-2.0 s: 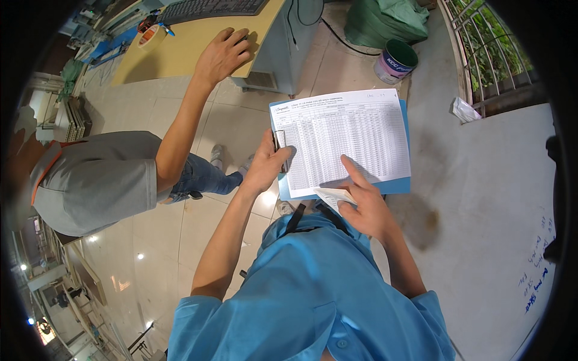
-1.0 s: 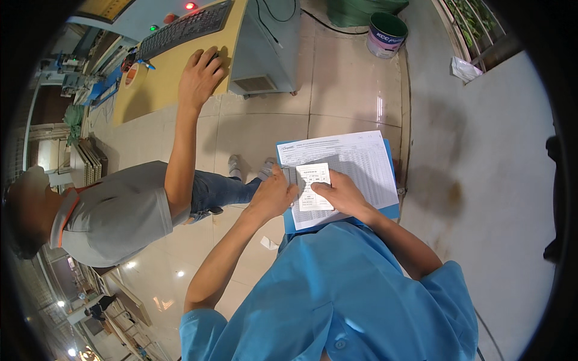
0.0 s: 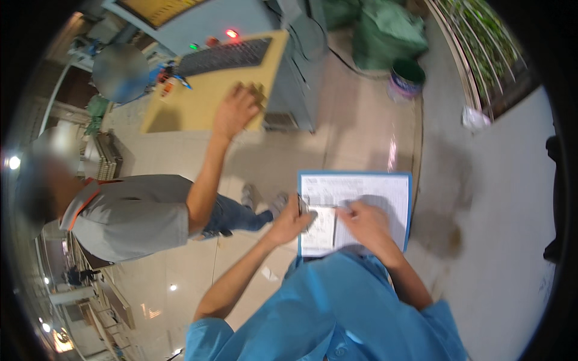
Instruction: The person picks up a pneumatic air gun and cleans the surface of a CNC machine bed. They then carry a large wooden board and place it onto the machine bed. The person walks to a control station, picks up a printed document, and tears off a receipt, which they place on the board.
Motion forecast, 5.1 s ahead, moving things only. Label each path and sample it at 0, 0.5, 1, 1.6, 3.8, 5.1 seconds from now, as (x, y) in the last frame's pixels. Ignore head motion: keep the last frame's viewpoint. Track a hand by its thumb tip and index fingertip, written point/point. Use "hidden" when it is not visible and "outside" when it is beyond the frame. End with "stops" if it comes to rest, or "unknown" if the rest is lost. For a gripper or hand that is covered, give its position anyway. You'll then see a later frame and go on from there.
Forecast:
blue clipboard with printed sheets: (354, 212) (325, 152) (197, 104) (186, 124) (160, 93) (160, 93)
small white printed slip: (319, 228) (283, 157) (156, 128) (157, 139) hidden hidden
left hand: (313, 213)/(306, 195) (240, 169)/(272, 157) (231, 192)/(249, 181) (189, 142)/(186, 143) (158, 260)/(158, 263) (149, 83)/(155, 81)
right hand: (345, 210)/(357, 207) (401, 148)/(392, 139) (211, 77)/(210, 78) (192, 72)/(188, 57) (181, 215)/(185, 216) (108, 27)/(111, 21)

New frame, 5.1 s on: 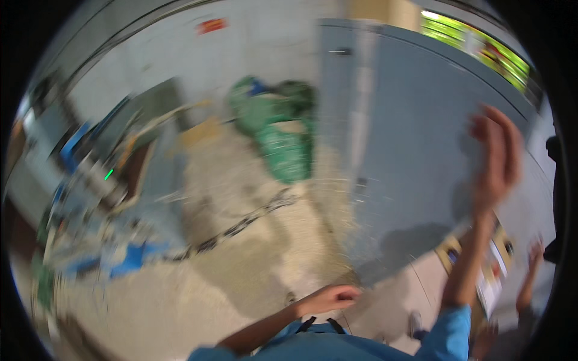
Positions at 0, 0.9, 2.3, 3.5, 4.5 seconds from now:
long strip of printed labels: (363, 99) (363, 99) (369, 71) (327, 164) (265, 346)
left hand: (353, 304)/(358, 296) (354, 54)/(355, 56) (360, 44)/(366, 48) (315, 137)/(335, 132) outside
right hand: (489, 133)/(483, 112) (377, 35)/(387, 36) (377, 35)/(384, 42) (337, 167)/(332, 173) outside

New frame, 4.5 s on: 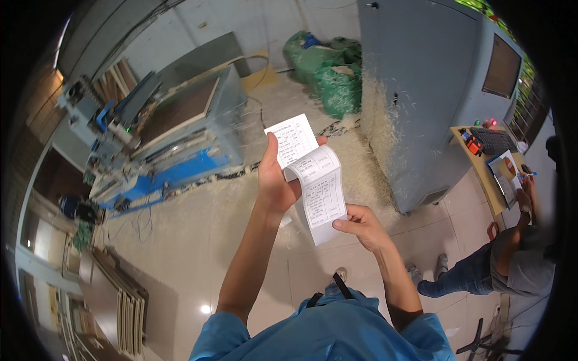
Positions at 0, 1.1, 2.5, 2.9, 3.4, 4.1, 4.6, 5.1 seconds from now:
long strip of printed labels: (309, 171) (255, 269) (226, 265) (174, 271) (172, 288) (218, 290) (222, 288) (223, 285)
left hand: (265, 135)/(308, 127) (187, 242)/(236, 221) (151, 257)/(181, 242) (97, 244)/(113, 216) (99, 267)/(112, 244) (137, 270)/(168, 244) (138, 260)/(171, 237) (140, 260)/(178, 235)
right hand: (333, 223)/(326, 212) (286, 314)/(278, 301) (260, 311)/(255, 291) (258, 312)/(252, 303) (243, 327)/(228, 310) (264, 338)/(253, 323) (272, 329)/(263, 322) (264, 323)/(254, 308)

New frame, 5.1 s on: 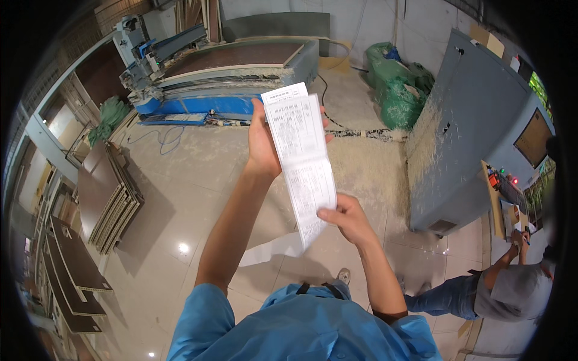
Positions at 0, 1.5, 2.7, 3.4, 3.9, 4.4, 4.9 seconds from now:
long strip of printed labels: (303, 162) (308, 166) (309, 156) (314, 156) (321, 144) (334, 109) (353, 101)
left hand: (251, 101)/(307, 97) (259, 91)/(315, 90) (257, 85)/(310, 80) (264, 83)/(322, 81) (292, 81)/(334, 86) (323, 90)/(351, 94) (345, 78)/(367, 89)
right hand: (320, 214)/(312, 201) (325, 215)/(316, 204) (330, 229)/(321, 220) (329, 221)/(323, 206) (339, 192)/(343, 174) (340, 157)/(339, 140) (351, 148)/(357, 128)

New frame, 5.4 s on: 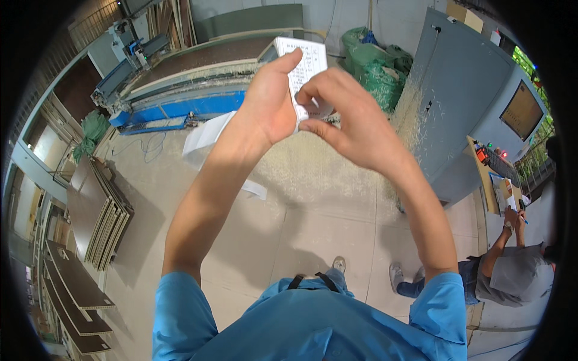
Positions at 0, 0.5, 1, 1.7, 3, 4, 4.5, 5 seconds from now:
long strip of printed labels: (304, 77) (319, 76) (321, 75) (324, 83) (308, 62) (294, 81) (276, 79) (230, 136)
single white printed label: hidden hidden hidden hidden hidden hidden (316, 118) (352, 118)
left hand: (297, 54)/(323, 62) (312, 59)/(337, 71) (312, 59)/(335, 73) (316, 62)/(340, 75) (311, 56)/(322, 77) (294, 82)/(313, 92) (259, 74)/(283, 76) (220, 127)/(243, 118)
right hand: (307, 123)/(308, 100) (315, 133)/(319, 113) (312, 130)/(313, 113) (320, 136)/(325, 115) (340, 107)/(333, 109) (318, 127)/(318, 126) (338, 127)/(329, 130) (367, 135)/(362, 138)

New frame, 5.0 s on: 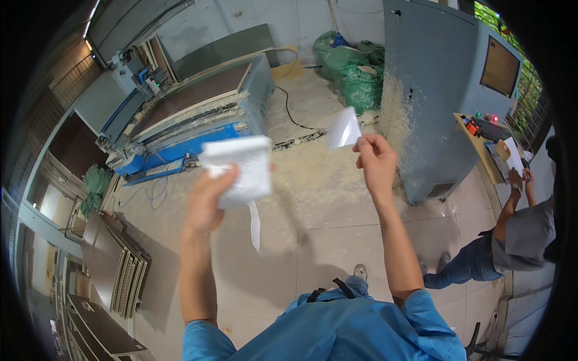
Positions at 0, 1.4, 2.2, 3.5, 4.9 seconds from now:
long strip of printed labels: (238, 171) (222, 92) (203, 76) (219, 63) (207, 67)
single white printed label: (343, 129) hidden hidden (230, 63) (229, 72)
left hand: (229, 165)/(246, 152) (216, 88)/(225, 90) (196, 70)/(200, 71) (214, 62)/(218, 66) (199, 69)/(204, 69)
right hand: (360, 141)/(356, 145) (250, 75)/(249, 78) (239, 69)/(242, 67) (233, 61)/(234, 63) (232, 70)/(236, 70)

